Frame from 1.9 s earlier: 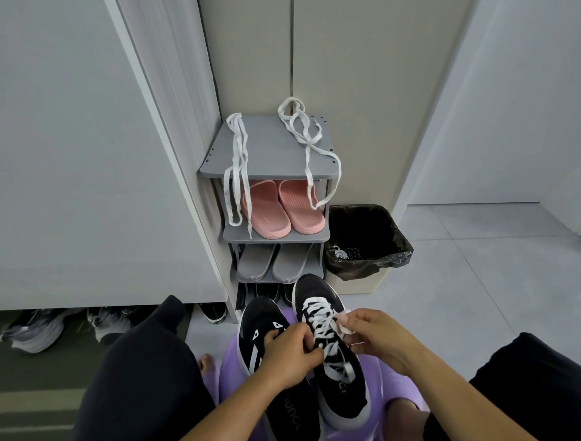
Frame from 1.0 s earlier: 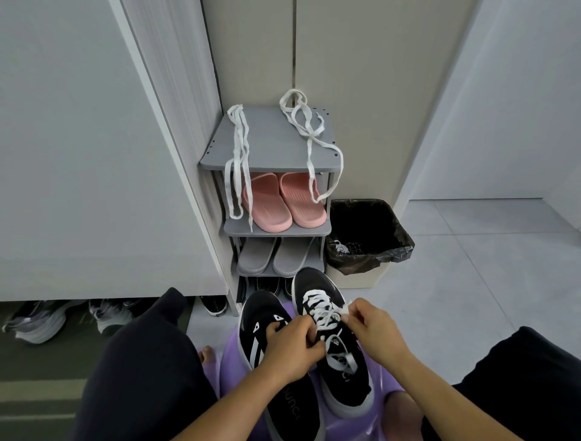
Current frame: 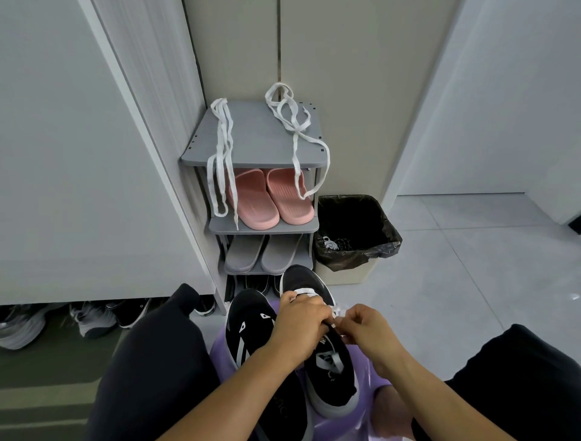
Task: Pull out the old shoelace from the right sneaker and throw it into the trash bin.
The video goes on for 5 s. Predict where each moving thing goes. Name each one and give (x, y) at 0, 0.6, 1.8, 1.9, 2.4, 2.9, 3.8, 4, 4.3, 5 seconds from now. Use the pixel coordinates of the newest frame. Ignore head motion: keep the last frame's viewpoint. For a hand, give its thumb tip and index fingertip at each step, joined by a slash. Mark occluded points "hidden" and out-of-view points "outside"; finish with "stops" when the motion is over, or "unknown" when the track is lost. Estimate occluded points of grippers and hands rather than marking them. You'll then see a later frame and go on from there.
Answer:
black sneaker with white stripes: (321, 342) (320, 341) (317, 340) (318, 339) (313, 336) (332, 312) (315, 311) (330, 310) (326, 295) (319, 297)
old white shoelace: (329, 310) (310, 313) (311, 309) (308, 306) (308, 302) (316, 275) (299, 280) (315, 276) (317, 263) (312, 262)
left hand: (330, 316)/(336, 310) (309, 325)/(303, 327) (295, 301)/(297, 310) (276, 278)/(276, 296) (305, 302)/(303, 315) (225, 245)/(242, 256) (267, 271)/(263, 282) (214, 235)/(216, 240) (303, 283)/(311, 288) (301, 272)/(299, 286)
right hand: (334, 318)/(345, 325) (313, 318)/(322, 314) (311, 321)/(320, 312) (315, 328)/(326, 311) (320, 313)/(320, 312) (330, 308)/(350, 281) (310, 312)/(330, 281) (326, 309)/(346, 284) (327, 292)/(342, 273) (316, 296)/(337, 273)

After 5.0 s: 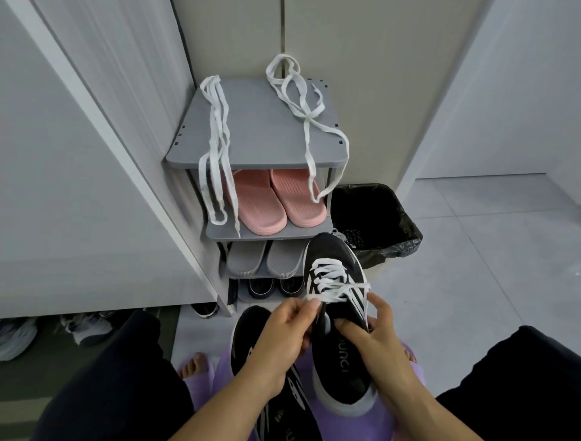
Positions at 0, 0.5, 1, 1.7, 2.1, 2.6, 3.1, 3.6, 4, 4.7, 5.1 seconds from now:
black sneaker with white stripes: (339, 321) (343, 328) (343, 329) (320, 330) (316, 328) (321, 340) (305, 330) (305, 333) stops
old white shoelace: (331, 284) (330, 294) (335, 293) (318, 289) (321, 295) (323, 299) (313, 293) (314, 290) (314, 288) (317, 296) (313, 293)
left hand: (318, 296)/(317, 314) (263, 269)/(271, 280) (312, 304)/(315, 316) (297, 283)/(331, 298) (308, 290)/(318, 296) (326, 352)/(320, 293) (312, 337)/(316, 302) (307, 349)/(311, 304) (304, 346)/(311, 305) (314, 340)/(316, 306) (308, 347)/(314, 307)
right hand: (336, 321)/(358, 290) (340, 327)/(363, 297) (340, 329)/(364, 299) (328, 325)/(340, 296) (340, 314)/(338, 317) (349, 303)/(343, 311) (334, 314)/(331, 319) (396, 266)/(398, 275) (389, 267)/(387, 286) (337, 312)/(324, 313) (363, 292)/(345, 310)

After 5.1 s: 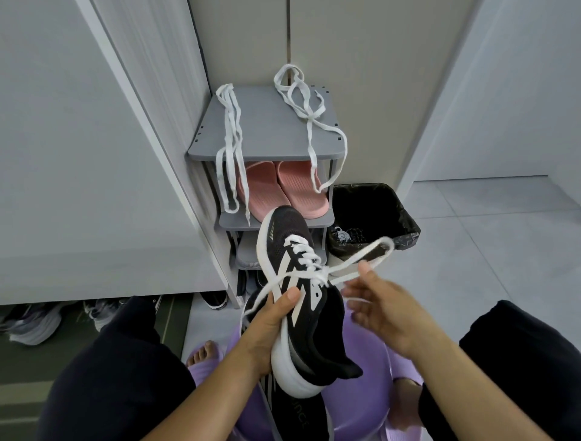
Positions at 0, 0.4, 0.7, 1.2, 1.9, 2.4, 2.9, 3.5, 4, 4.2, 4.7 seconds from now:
black sneaker with white stripes: (304, 301) (305, 303) (303, 301) (304, 302) (305, 303) (305, 304) (314, 286) (323, 283) (318, 287) (324, 285) (327, 287)
left hand: (309, 303)/(315, 283) (311, 310)/(321, 290) (311, 301)/(317, 281) (313, 303)/(317, 279) (313, 306)/(312, 280) (305, 301)/(313, 290) (317, 287)/(288, 251) (313, 280)/(311, 282) (295, 275)/(284, 270) (299, 274)/(297, 302) (283, 265)/(279, 289)
right hand: (357, 265)/(343, 282) (365, 260)/(366, 267) (333, 281)/(324, 290) (328, 280)/(323, 288) (335, 268)/(318, 284) (367, 254)/(365, 275) (321, 298)/(328, 251) (329, 285)/(339, 262) (309, 288)/(341, 262) (316, 287)/(342, 266) (324, 290)/(346, 271)

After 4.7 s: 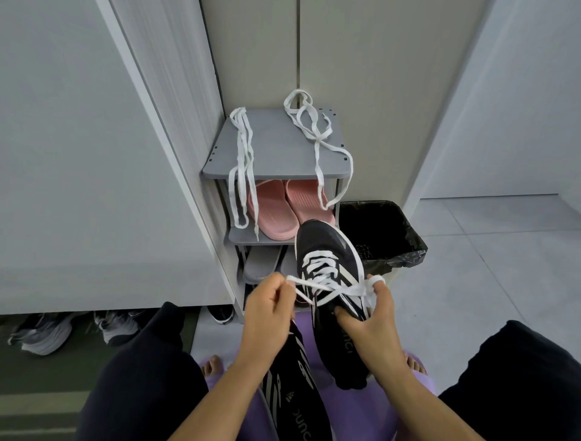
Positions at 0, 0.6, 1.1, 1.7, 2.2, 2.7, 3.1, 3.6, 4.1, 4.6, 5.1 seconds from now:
black sneaker with white stripes: (333, 302) (350, 354) (348, 357) (349, 358) (348, 358) (349, 358) (349, 358) (348, 358) (347, 358) (347, 357) (347, 353)
old white shoelace: (327, 281) (341, 325) (337, 328) (344, 327) (337, 328) (340, 324) (336, 324) (338, 321) (338, 322) (338, 321) (341, 316)
left hand: (290, 279)/(286, 302) (331, 318)/(320, 333) (311, 303)/(306, 326) (331, 332)/(323, 346) (269, 291)/(262, 275) (332, 328)/(333, 329) (246, 255)/(251, 256) (330, 328)/(330, 316) (340, 325)/(332, 328) (337, 320)/(328, 328) (335, 316)/(326, 326)
right hand: (330, 305)/(351, 286) (346, 357)/(365, 332) (343, 361)/(361, 336) (347, 361)/(366, 319) (344, 354)/(360, 318) (343, 342)/(352, 323) (353, 344)/(352, 326) (352, 332)/(353, 333) (347, 327)/(354, 333) (345, 326)/(354, 331) (348, 323)/(359, 332)

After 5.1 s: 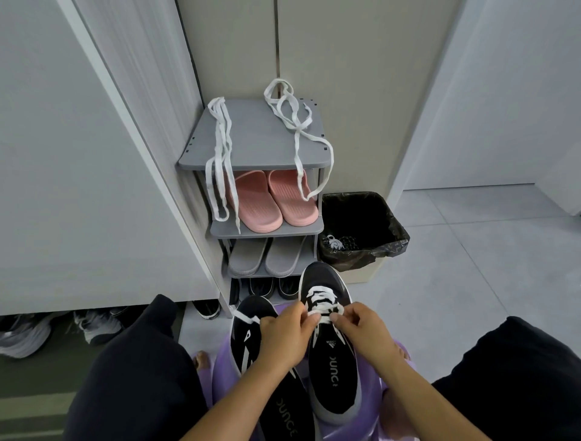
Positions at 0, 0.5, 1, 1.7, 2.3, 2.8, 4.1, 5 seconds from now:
left hand: (317, 306)/(308, 316) (310, 303)/(304, 319) (308, 303)/(300, 320) (306, 307)/(298, 320) stops
right hand: (330, 313)/(341, 320) (330, 310)/(340, 321) (333, 306)/(344, 319) (348, 291)/(355, 309) (335, 306)/(340, 315) (363, 280)/(364, 294) (341, 292)/(346, 312) (353, 290)/(353, 298)

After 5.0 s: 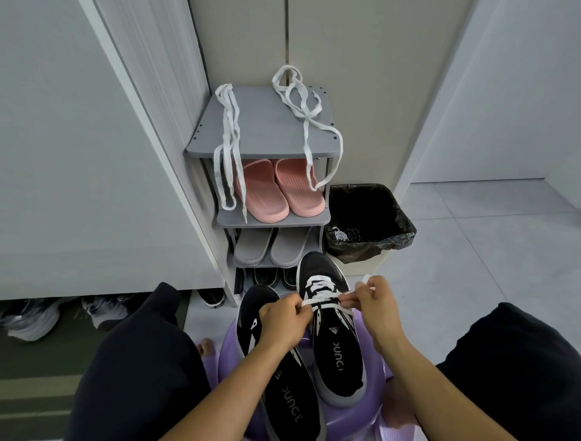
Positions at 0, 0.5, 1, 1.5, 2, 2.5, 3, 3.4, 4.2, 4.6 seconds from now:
left hand: (308, 298)/(302, 313) (299, 289)/(297, 298) (307, 292)/(306, 306) (318, 294)/(305, 309) (313, 292)/(308, 305) (317, 289)/(307, 306) (307, 276)/(301, 297) (242, 228)/(255, 239) (273, 270)/(278, 274) (306, 293)/(308, 289)
right hand: (359, 282)/(359, 289) (349, 302)/(351, 310) (325, 319)/(331, 308) (330, 321)/(338, 312) (331, 321)/(337, 311) (330, 321)/(335, 310) (330, 320)/(337, 311) (330, 320)/(338, 314) (332, 318)/(342, 317) (345, 300)/(338, 290)

